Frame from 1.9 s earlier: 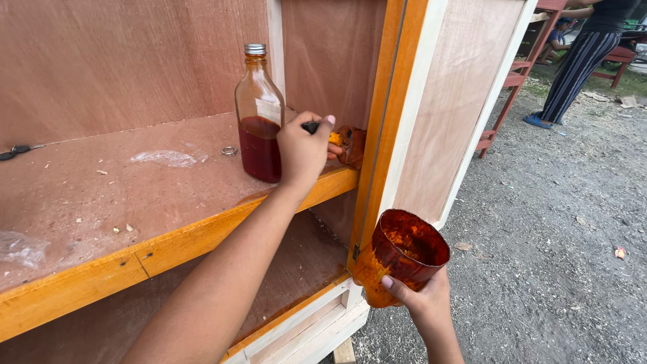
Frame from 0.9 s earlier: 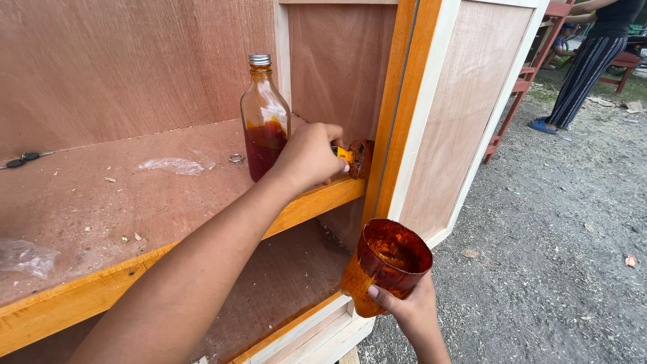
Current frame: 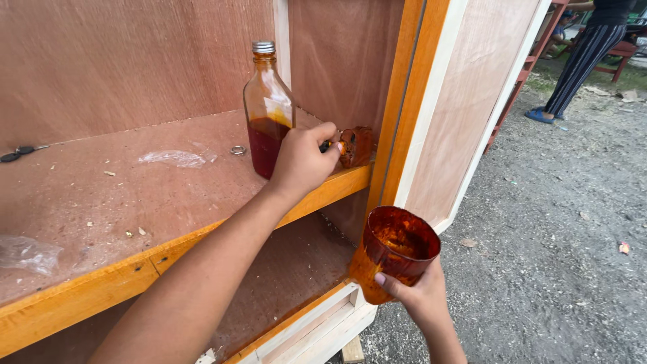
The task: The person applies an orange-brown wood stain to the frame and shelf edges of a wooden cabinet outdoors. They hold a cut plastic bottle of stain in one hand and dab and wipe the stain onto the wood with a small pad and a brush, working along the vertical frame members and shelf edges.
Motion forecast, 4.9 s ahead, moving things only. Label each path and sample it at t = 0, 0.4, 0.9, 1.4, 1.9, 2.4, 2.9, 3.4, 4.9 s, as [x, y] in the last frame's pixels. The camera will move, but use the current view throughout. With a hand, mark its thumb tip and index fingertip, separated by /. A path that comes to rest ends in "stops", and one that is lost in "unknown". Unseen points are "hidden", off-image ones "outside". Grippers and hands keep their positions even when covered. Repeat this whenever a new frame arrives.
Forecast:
yellow and black brush with cloth-wrapped tip: [345, 146] [360, 148] [351, 157] [344, 262] [356, 287] [344, 233] [355, 226] [348, 249] outside
cut plastic bottle stain cup: [394, 254] [390, 254] [449, 286] [501, 340] [462, 335] [453, 316] [460, 315] [453, 305] outside
left hand: [336, 147]/[329, 146] [354, 148]/[342, 147] [342, 149]/[342, 153] [316, 270]/[323, 270] [349, 285]/[352, 292] [321, 234]/[329, 236] [346, 216]/[351, 222] [333, 237]/[338, 244] outside
right hand: [376, 276]/[409, 235] [373, 276]/[406, 236] [431, 299]/[467, 267] [480, 350]/[526, 327] [445, 348]/[481, 316] [438, 331]/[467, 295] [448, 325]/[475, 294] [440, 319]/[466, 285] outside/[281, 348]

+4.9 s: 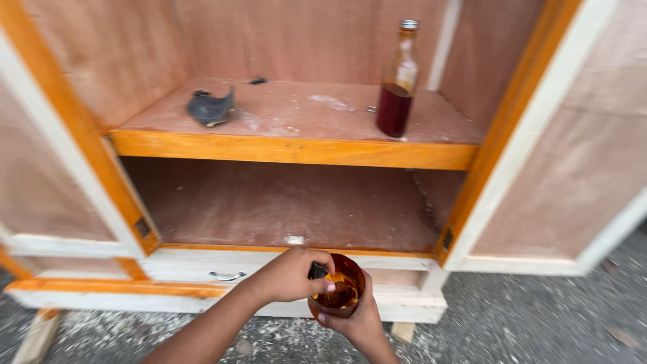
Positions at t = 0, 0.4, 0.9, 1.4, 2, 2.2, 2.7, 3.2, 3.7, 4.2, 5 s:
yellow and black brush with cloth-wrapped tip: [328, 280] [272, 283] [268, 297] [315, 304] [378, 317] [380, 318] [331, 285] [318, 185] [298, 33] outside outside
cut plastic bottle stain cup: [338, 288] [285, 293] [279, 307] [315, 308] [372, 311] [372, 314] [335, 295] [333, 207] [325, 99] outside outside
left hand: [331, 289]/[328, 279] [280, 291]/[275, 283] [276, 308]/[270, 294] [314, 317]/[311, 298] [381, 339]/[371, 317] [385, 336]/[375, 325] [343, 298]/[335, 284] [329, 193]/[322, 184] [310, 38]/[299, 42] outside outside
right hand: [319, 315]/[349, 268] [275, 322]/[290, 265] [268, 335]/[280, 277] [303, 335]/[320, 280] [356, 336]/[379, 291] [357, 340]/[379, 294] [322, 319]/[341, 267] [319, 231]/[343, 184] [306, 132]/[338, 80] outside outside

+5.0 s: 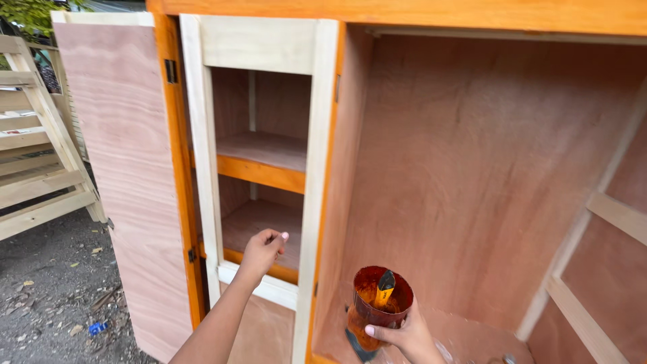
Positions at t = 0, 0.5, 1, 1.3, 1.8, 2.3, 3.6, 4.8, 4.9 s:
yellow and black brush with cloth-wrapped tip: [383, 293] [327, 250] [325, 229] [333, 216] [382, 236] [365, 241] [325, 242] [544, 351] [555, 350]
cut plastic bottle stain cup: [379, 306] [336, 265] [333, 253] [344, 243] [387, 264] [386, 273] [340, 285] outside outside
pale wooden cabinet door with window opening: [258, 283] [258, 283] [258, 283] [258, 283] [258, 283] [260, 272] [247, 319] [377, 351] [382, 342]
left hand: [288, 236]/[285, 245] [330, 265]/[319, 252] [332, 246]/[321, 232] [345, 228]/[341, 225] [355, 189]/[358, 190] [313, 191]/[319, 193] [132, 190]/[126, 194] [456, 274]/[420, 273] [468, 268]/[430, 266]
right hand: [369, 327]/[389, 284] [318, 282]/[339, 239] [321, 272]/[343, 226] [331, 264]/[352, 213] [377, 287]/[398, 237] [374, 295]/[395, 249] [327, 300]/[353, 261] outside outside

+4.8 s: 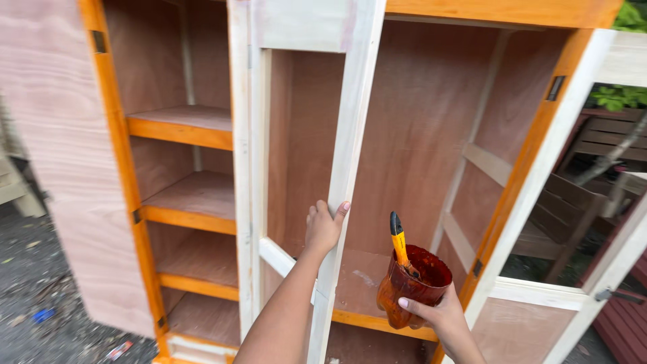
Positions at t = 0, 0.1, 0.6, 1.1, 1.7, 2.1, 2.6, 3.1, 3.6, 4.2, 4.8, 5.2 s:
yellow and black brush with cloth-wrapped tip: [400, 246] [409, 245] [407, 225] [396, 212] [383, 218] [375, 231] [357, 222] [394, 219] [409, 227] [403, 202] [391, 102] [392, 49]
cut plastic bottle stain cup: [412, 287] [422, 284] [417, 259] [406, 240] [394, 239] [370, 251] [348, 244] [381, 240] [387, 235] [379, 215] [393, 167] [397, 158]
pale wooden cabinet door with window opening: [288, 265] [293, 259] [303, 252] [304, 249] [295, 240] stops
left hand: [348, 204]/[327, 209] [358, 200]/[335, 204] [375, 192]/[355, 194] [368, 189]/[354, 187] [402, 215]/[386, 212] [385, 236]/[373, 233] [366, 229]/[359, 224] [400, 224]/[392, 218] [411, 234]/[409, 226] [411, 206]/[405, 200] [392, 126]/[396, 122] [395, 75]/[396, 73]
right hand: [402, 300]/[424, 267] [411, 297]/[433, 267] [403, 266]/[431, 246] [395, 248]/[416, 228] [395, 254]/[392, 220] [373, 265]/[364, 231] [351, 260]/[342, 223] [380, 262]/[381, 215] [387, 259]/[385, 220] [380, 228]/[380, 201] [391, 173]/[391, 152] [396, 164]/[394, 146]

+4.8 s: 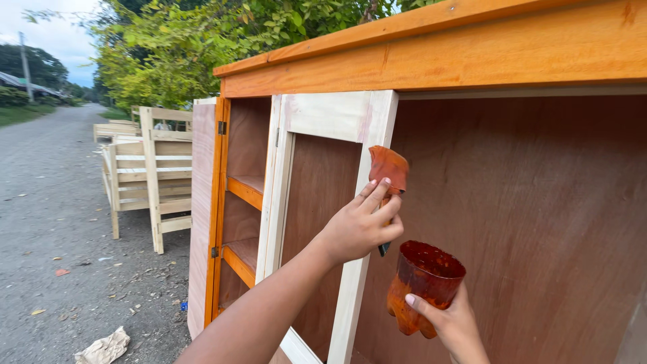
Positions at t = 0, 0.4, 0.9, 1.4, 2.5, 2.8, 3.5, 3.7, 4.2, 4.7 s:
yellow and black brush with cloth-wrapped tip: [386, 192] [405, 129] [397, 154] [414, 120] [378, 267] [385, 205] [365, 289] [356, 346] [371, 281] [360, 256]
cut plastic bottle stain cup: [424, 288] [433, 277] [437, 287] [447, 262] [452, 336] [454, 323] [435, 345] [443, 357] [448, 357] [424, 353]
left hand: [387, 224]/[390, 220] [415, 161]/[416, 157] [413, 188]/[412, 182] [441, 143]/[443, 138] [398, 304]/[394, 296] [399, 234]/[399, 230] [381, 332]/[378, 322] outside [392, 318]/[394, 307] [370, 291]/[373, 290]
right hand: [410, 296]/[434, 267] [422, 285]/[445, 258] [425, 294]/[454, 271] [436, 271]/[461, 244] [437, 345]/[468, 319] [440, 330]/[472, 306] [421, 356]/[451, 328] outside/[461, 341] outside/[465, 341] outside/[440, 338]

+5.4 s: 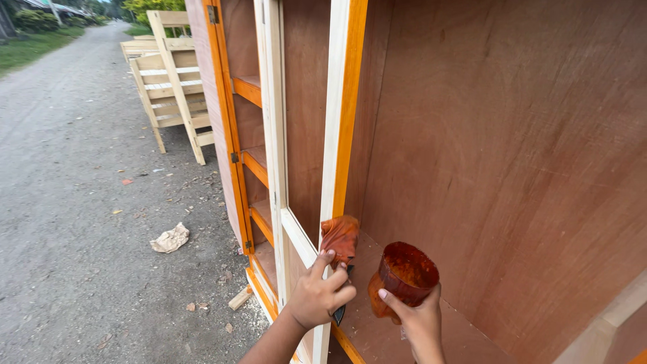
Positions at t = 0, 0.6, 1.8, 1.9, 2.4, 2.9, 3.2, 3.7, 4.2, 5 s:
yellow and black brush with cloth-wrapped tip: [339, 258] [344, 300] outside outside outside outside outside outside outside outside
cut plastic bottle stain cup: [402, 281] [421, 332] [392, 357] [395, 347] [393, 335] stops
pale wooden cabinet door with window opening: [301, 240] [301, 240] [301, 240] [301, 240] [301, 240] [301, 240] [310, 253] [306, 260] [304, 263] [306, 237]
left hand: [344, 290]/[344, 291] [356, 337]/[353, 332] outside outside outside outside outside outside outside outside
right hand: [383, 290]/[418, 270] [400, 342]/[439, 325] outside/[415, 358] [376, 353]/[417, 345] outside/[384, 359] [352, 354]/[350, 339] [325, 357]/[336, 340] [319, 353]/[329, 343] [315, 356]/[327, 346] [344, 323]/[326, 306]

